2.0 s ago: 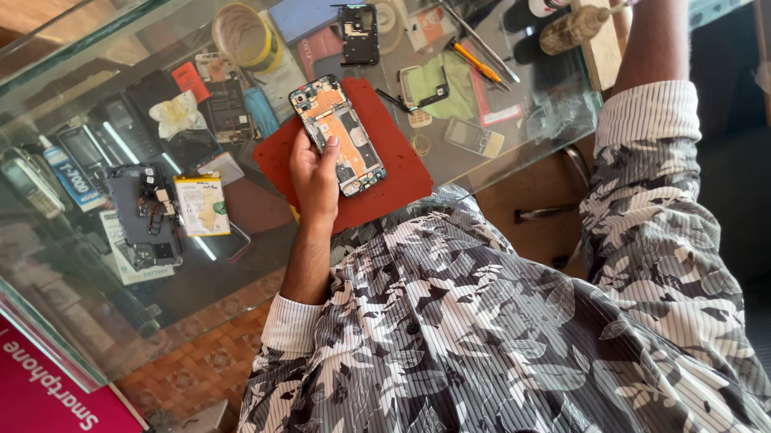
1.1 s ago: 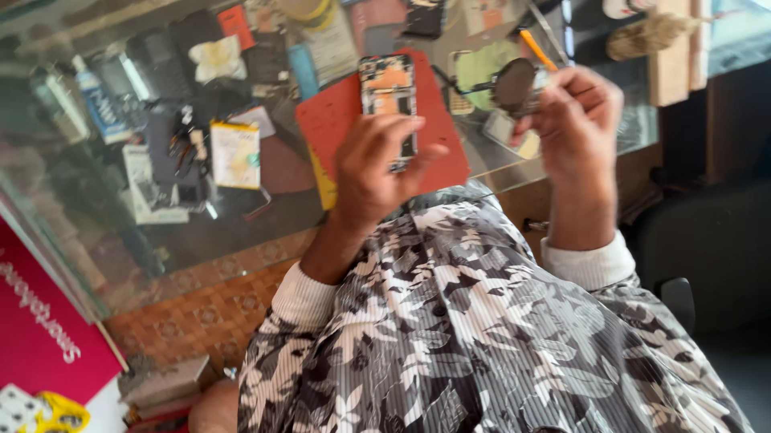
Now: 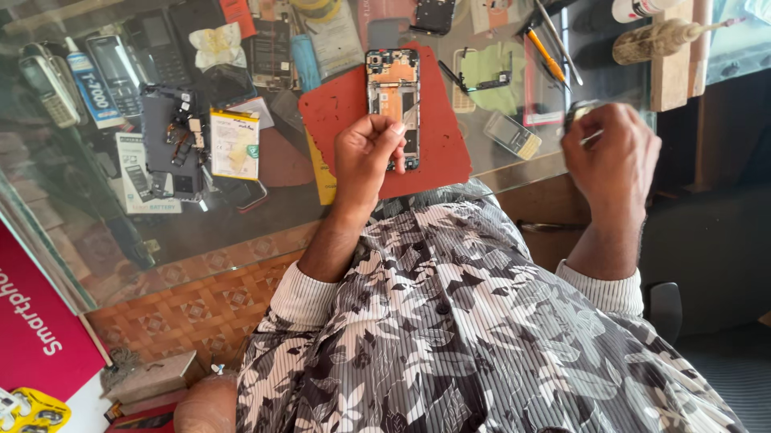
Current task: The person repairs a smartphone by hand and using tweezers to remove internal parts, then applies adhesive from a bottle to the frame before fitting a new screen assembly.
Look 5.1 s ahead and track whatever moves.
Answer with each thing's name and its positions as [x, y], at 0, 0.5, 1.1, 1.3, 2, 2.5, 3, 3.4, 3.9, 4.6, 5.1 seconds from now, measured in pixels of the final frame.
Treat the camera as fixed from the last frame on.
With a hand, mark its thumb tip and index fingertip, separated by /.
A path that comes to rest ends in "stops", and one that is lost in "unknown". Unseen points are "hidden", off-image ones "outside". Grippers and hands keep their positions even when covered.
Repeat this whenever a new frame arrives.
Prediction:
opened smartphone chassis: [393, 106] [393, 106] [393, 106] [396, 112] [401, 102] [403, 100] [404, 100] [411, 106] [406, 106] stops
round metal speaker magnet: [581, 119] [640, 91] stops
small thin metal blade: hidden [444, 121] [435, 105] [424, 108] [443, 73] [405, 98] [406, 94] [446, 77] [432, 83] [397, 100] [398, 101]
left hand: [399, 126]/[402, 132] [429, 135]/[438, 139] [376, 199]/[374, 71] [379, 194]/[382, 69] [428, 173]/[370, 77] [428, 166]/[387, 95] [426, 165]/[390, 100] [424, 163]/[385, 103] [401, 126]/[369, 81] [392, 124]/[392, 102] [390, 122]/[392, 102]
right hand: [577, 125]/[587, 130] [549, 104]/[550, 101] [435, 108]/[433, 110] [429, 113]/[424, 107] [446, 78]/[444, 74] [413, 105]/[417, 102] [418, 101]/[419, 98] [451, 72]/[450, 78] [440, 83]/[436, 80] [406, 110]/[406, 105] [406, 108]/[406, 103]

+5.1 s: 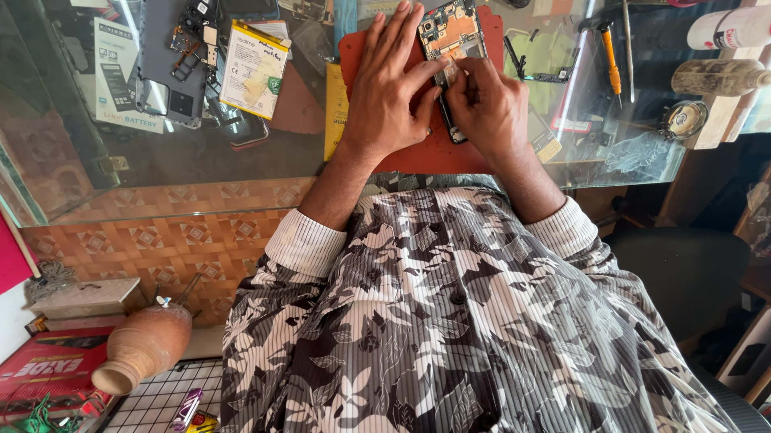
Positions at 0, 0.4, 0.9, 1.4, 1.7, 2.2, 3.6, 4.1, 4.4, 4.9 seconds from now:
small thin metal blade: [452, 61] [453, 60] [454, 63] [451, 67] [452, 70] [454, 75] [456, 85] [457, 88] [457, 92] [461, 99]
right hand: [458, 72]/[460, 65] [458, 73]/[458, 64] [456, 78]/[456, 68] [454, 80]/[456, 71] [452, 82]/[454, 69] [455, 86]/[456, 74] [454, 100]/[457, 86] [458, 104]/[459, 92] [458, 107]/[460, 95] [463, 113]/[463, 101]

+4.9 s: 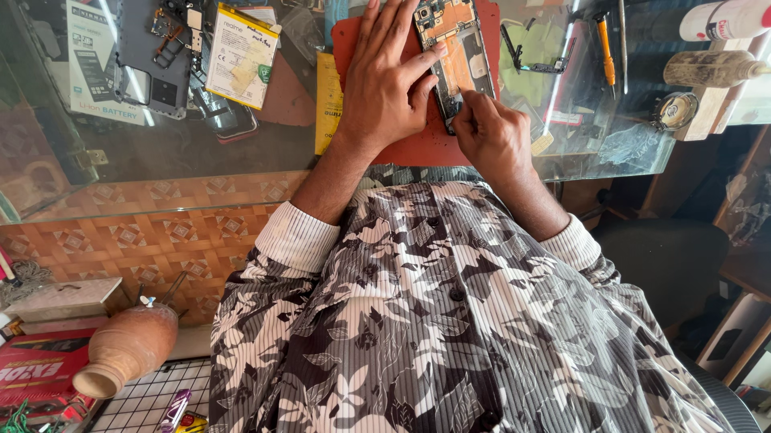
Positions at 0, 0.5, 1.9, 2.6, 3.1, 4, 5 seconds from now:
small thin metal blade: [460, 90] [465, 91] [438, 55] [441, 69] [445, 82] [451, 97] hidden
left hand: [430, 73]/[439, 46] [432, 73]/[439, 47] [421, 64]/[425, 31] [423, 66]/[425, 30] [425, 65]/[425, 29] [425, 64]/[425, 33] [418, 65]/[410, 53]
right hand: [462, 105]/[462, 92] [475, 96]/[474, 90] [439, 71]/[439, 54] [444, 86]/[444, 69] [449, 93]/[447, 80] [452, 107]/[452, 94] [532, 49]/[539, 47]

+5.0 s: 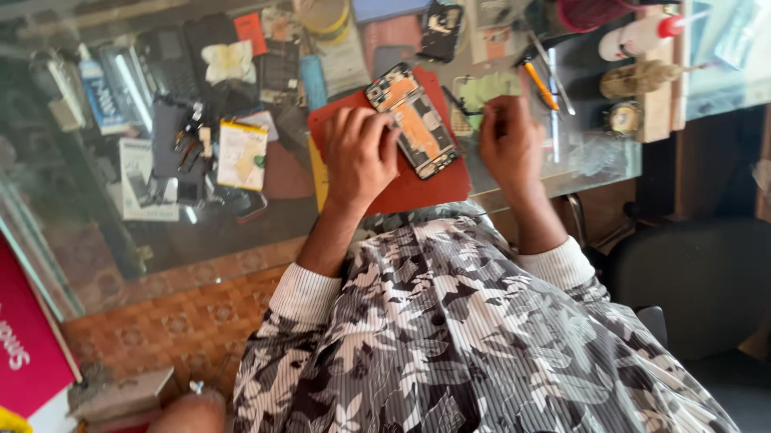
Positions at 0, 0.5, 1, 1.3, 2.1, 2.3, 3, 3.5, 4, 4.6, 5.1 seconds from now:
opened smartphone chassis: [413, 120] [431, 112] [429, 114] [429, 114] [430, 113] [430, 114] stops
left hand: [395, 129]/[387, 122] [421, 118]/[413, 102] [415, 117]/[414, 116] [419, 116]/[415, 110] [419, 113]/[418, 110] [418, 115]/[416, 103] [421, 136]/[415, 133] [421, 137]/[417, 133] [424, 137]/[419, 133] [418, 148]/[422, 140] [414, 151]/[422, 141]
right hand: [488, 105]/[493, 103] [538, 90]/[551, 77] [473, 110]/[473, 98] [443, 125]/[430, 109] [426, 130]/[431, 106] [429, 129]/[432, 107] [442, 129]/[428, 91] [439, 125]/[446, 123] [441, 112]/[440, 97] [446, 110]/[438, 101] [451, 111]/[439, 102]

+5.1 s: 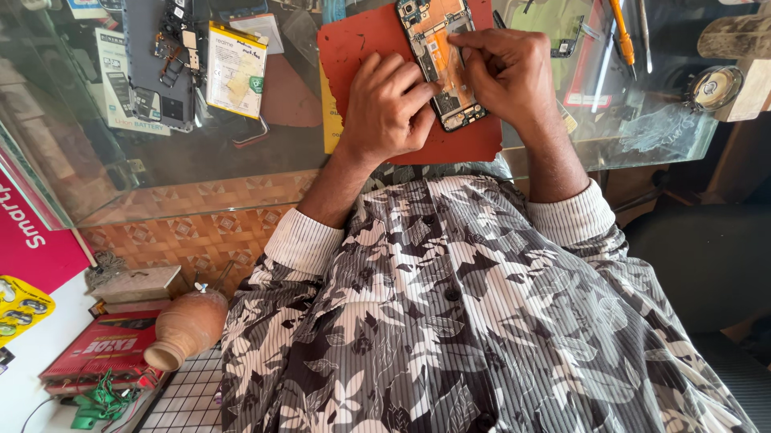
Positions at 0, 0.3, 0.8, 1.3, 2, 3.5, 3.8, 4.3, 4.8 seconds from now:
opened smartphone chassis: [443, 58] [445, 59] [446, 59] [447, 58] [445, 57] [500, 91] [509, 103] stops
left hand: [423, 100]/[434, 87] [423, 100]/[434, 85] [424, 99]/[436, 85] [431, 110]/[448, 90] [404, 47]/[401, 21] [461, 112]/outside [471, 155]/[399, 6] [478, 153]/[402, 10] [479, 154]/[399, 16]
right hand: [474, 47]/[458, 35] [493, 54]/[458, 39] [492, 28]/[460, 39] [489, 30]/[464, 37] [451, 68]/[460, 40] [513, 151]/[513, 143] [526, 171]/[526, 163] [528, 182]/[526, 176] [532, 174]/[534, 171]

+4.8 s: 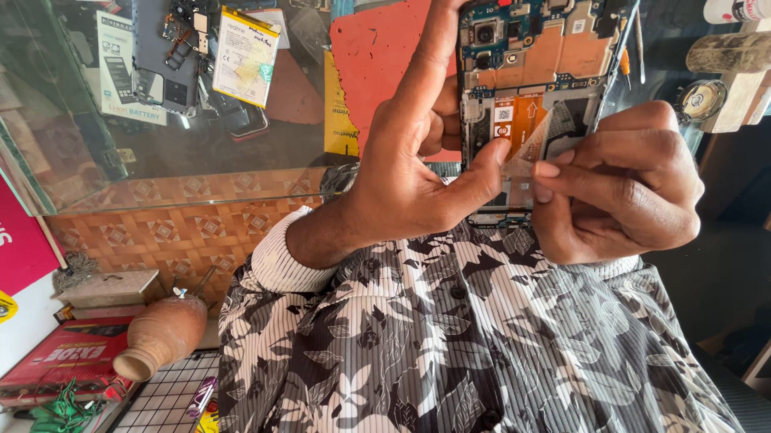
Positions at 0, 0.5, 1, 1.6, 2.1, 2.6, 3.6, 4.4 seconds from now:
opened smartphone chassis: [532, 102] [529, 99] [516, 87] [507, 66] [456, 43] [459, 48] [462, 48] [460, 42]
left hand: [497, 150]/[433, 8] [491, 150]/[434, 6] [488, 107]/outside [476, 109]/outside [447, 63]/outside [455, 67]/outside [461, 70]/outside [437, 62]/outside
right hand: [544, 174]/[548, 169] [536, 180]/[536, 171] [520, 158]/[522, 153] [524, 107]/[527, 98] [474, 64]/[468, 48] [463, 26]/[466, 19] [473, 25]/[477, 19] [499, 77]/[502, 70]

